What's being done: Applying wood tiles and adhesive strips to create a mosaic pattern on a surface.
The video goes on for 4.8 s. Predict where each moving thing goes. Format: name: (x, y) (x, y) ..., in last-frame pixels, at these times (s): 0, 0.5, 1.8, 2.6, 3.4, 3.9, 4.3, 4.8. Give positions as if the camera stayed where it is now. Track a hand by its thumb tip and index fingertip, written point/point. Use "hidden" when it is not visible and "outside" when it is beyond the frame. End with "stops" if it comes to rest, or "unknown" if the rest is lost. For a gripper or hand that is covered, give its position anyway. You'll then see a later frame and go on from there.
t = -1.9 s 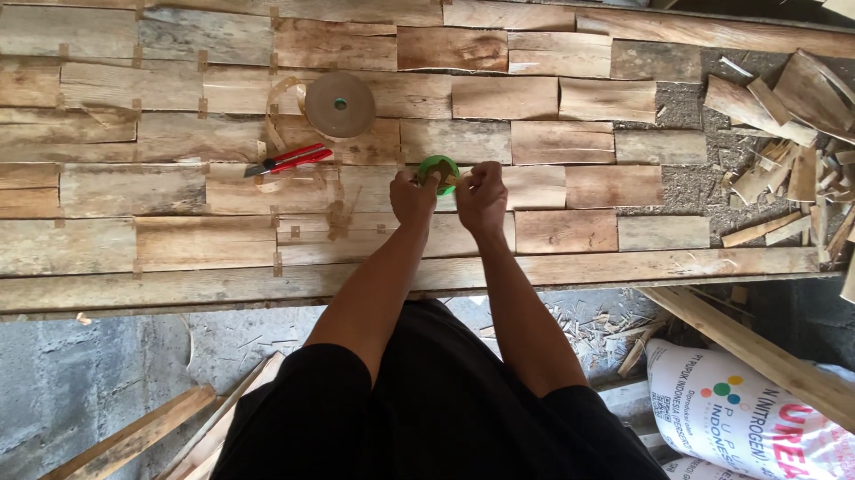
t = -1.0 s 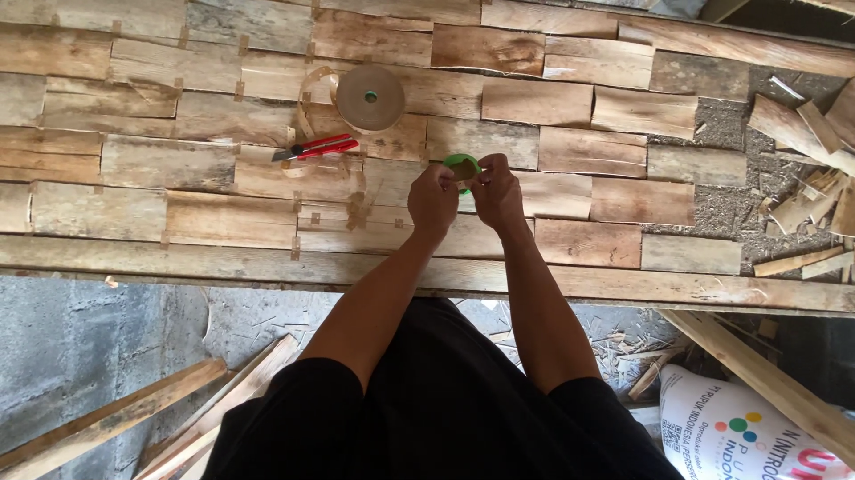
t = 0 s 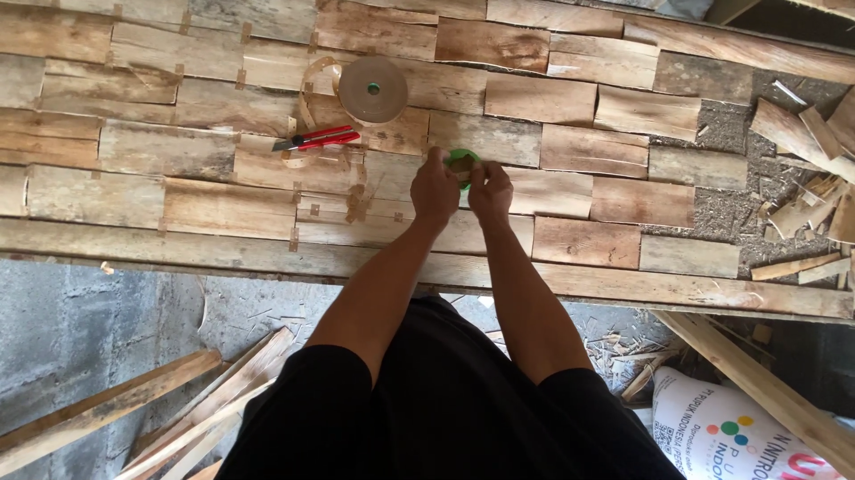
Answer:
short brown paper tape strip: (462, 176) (438, 199) (404, 247) stops
left hand: (450, 169)/(445, 155) (434, 198)/(423, 185) (397, 292)/(395, 250) (401, 286)/(402, 240) (402, 289)/(402, 244) (399, 300)/(397, 250) (392, 299)/(392, 259) (381, 301)/(381, 265)
right hand: (479, 164)/(479, 168) (450, 195)/(450, 196) (414, 240)/(411, 238) (406, 233)/(409, 232) (410, 226)/(422, 223) (406, 233)/(423, 227) (412, 248)/(420, 230) (407, 240)/(414, 221)

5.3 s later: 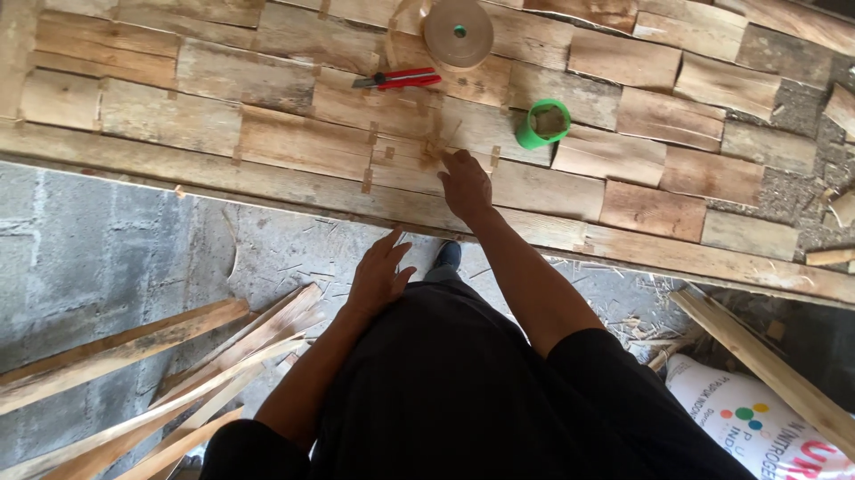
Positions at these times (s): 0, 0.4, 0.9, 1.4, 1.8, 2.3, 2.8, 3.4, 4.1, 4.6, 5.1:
short brown paper tape strip: hidden hidden (456, 138) (484, 182) (505, 214) (535, 210) (541, 166) (543, 153) (540, 158) (539, 159) (561, 154)
left hand: (412, 272)/(407, 246) (403, 270)/(398, 242) (398, 267)/(393, 239) (462, 196)/(462, 197) (493, 204)/(494, 203) (525, 204)/(524, 192) (537, 160)/(531, 146) (539, 143)/(542, 134) (539, 156)/(514, 145) (539, 153)/(521, 152) (544, 136)/(530, 133)
right hand: (440, 176)/(439, 156) (445, 140)/(455, 125) (454, 142)/(460, 127) (491, 172)/(490, 170) (514, 219)/(512, 213) (541, 226)/(545, 216) (550, 166)/(547, 164) (549, 154)/(552, 155) (548, 159)/(568, 150) (546, 164)/(565, 159) (578, 155)/(592, 144)

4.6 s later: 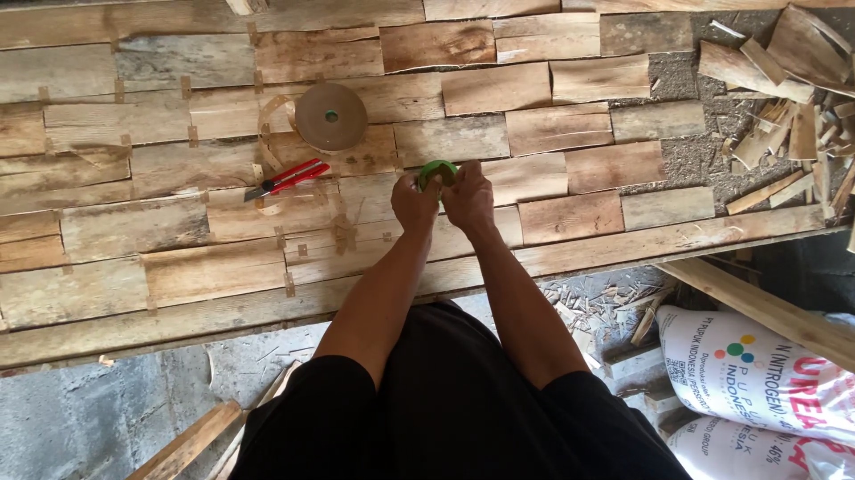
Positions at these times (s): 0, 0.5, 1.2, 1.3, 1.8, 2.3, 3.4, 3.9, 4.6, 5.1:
short brown paper tape strip: (440, 183) (450, 181) (451, 183) (451, 182) (449, 183) (443, 183) (411, 125) (400, 124) stops
left hand: (439, 175)/(423, 178) (428, 167)/(417, 166) (437, 185)/(433, 175) (436, 184)/(432, 175) (440, 183)/(431, 171) (425, 185)/(414, 170) (408, 191)/(402, 162) (416, 185)/(400, 150) (404, 171)/(402, 138) (409, 176)/(403, 139)
right hand: (446, 187)/(461, 176) (465, 177)/(474, 162) (470, 169)/(477, 150) (472, 169)/(481, 151) (446, 182)/(456, 173) (459, 170)/(462, 166) (414, 122)/(416, 122) (402, 124)/(405, 120) (400, 122)/(402, 117) (402, 112)/(408, 110)

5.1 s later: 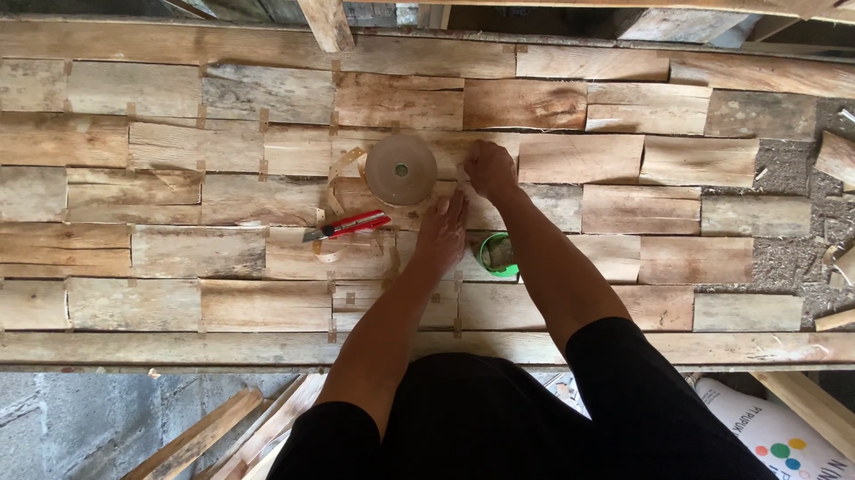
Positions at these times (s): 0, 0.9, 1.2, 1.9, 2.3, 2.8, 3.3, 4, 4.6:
short brown paper tape strip: hidden hidden (401, 277) (397, 288) (424, 304) (468, 276) (481, 258) (488, 253) (497, 273)
left hand: (463, 233)/(464, 196) (361, 296)/(355, 282) (350, 325)/(341, 314) (363, 320)/(359, 303) (416, 305)/(418, 295) (461, 262)/(459, 258) (473, 256)/(470, 249) (486, 247)/(467, 241) (486, 262)/(474, 251)
right hand: (466, 162)/(473, 160) (448, 213)/(452, 191) (405, 287)/(407, 270) (396, 297)/(409, 275) (423, 308)/(429, 287) (478, 281)/(476, 276) (491, 260)/(495, 256) (494, 256)/(511, 251) (514, 269)/(525, 260)

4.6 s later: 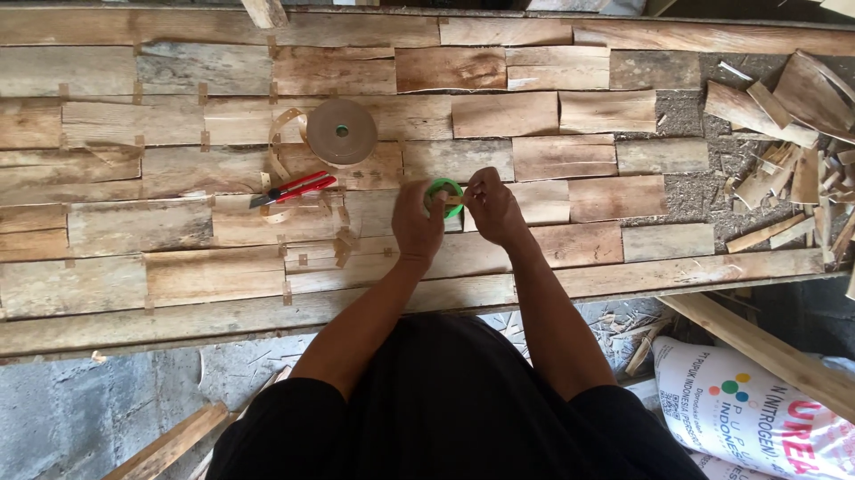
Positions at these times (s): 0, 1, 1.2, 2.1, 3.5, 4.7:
short brown paper tape strip: (452, 200) (443, 203) (443, 201) (469, 192) (521, 168) (519, 166)
left hand: (440, 190)/(428, 183) (435, 203)/(429, 192) (438, 201)/(429, 188) (467, 200)/(453, 187) (507, 230)/(509, 190) (516, 230)/(513, 185)
right hand: (466, 195)/(475, 184) (458, 190)/(469, 178) (439, 202)/(456, 192) (476, 195)/(476, 195) (517, 166)/(518, 168) (515, 160)/(511, 164)

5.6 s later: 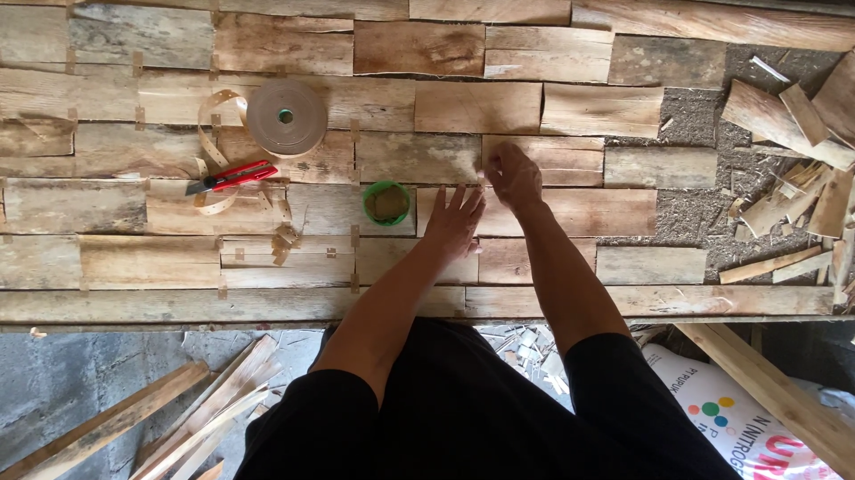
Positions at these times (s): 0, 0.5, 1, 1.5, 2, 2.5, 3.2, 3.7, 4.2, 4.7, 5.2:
short brown paper tape strip: hidden hidden hidden hidden hidden (307, 203) (297, 225) (292, 246) (348, 245) (390, 219) (393, 219)
left hand: (477, 249)/(482, 199) (475, 260)/(480, 208) (367, 303)/(361, 291) (287, 335)/(281, 322) (264, 316)/(258, 298) (280, 296)/(274, 282) (271, 300)/(265, 287) (289, 268)/(277, 244) (338, 249)/(342, 244) (378, 221)/(380, 216) (396, 214)/(375, 200)
right hand: (486, 168)/(493, 161) (486, 192)/(489, 165) (423, 253)/(430, 250) (300, 215)/(310, 208) (300, 215)/(317, 205) (302, 217)/(318, 203) (295, 226)/(294, 217) (297, 239)/(304, 235) (353, 250)/(352, 247) (397, 223)/(397, 215) (396, 218)/(412, 209)

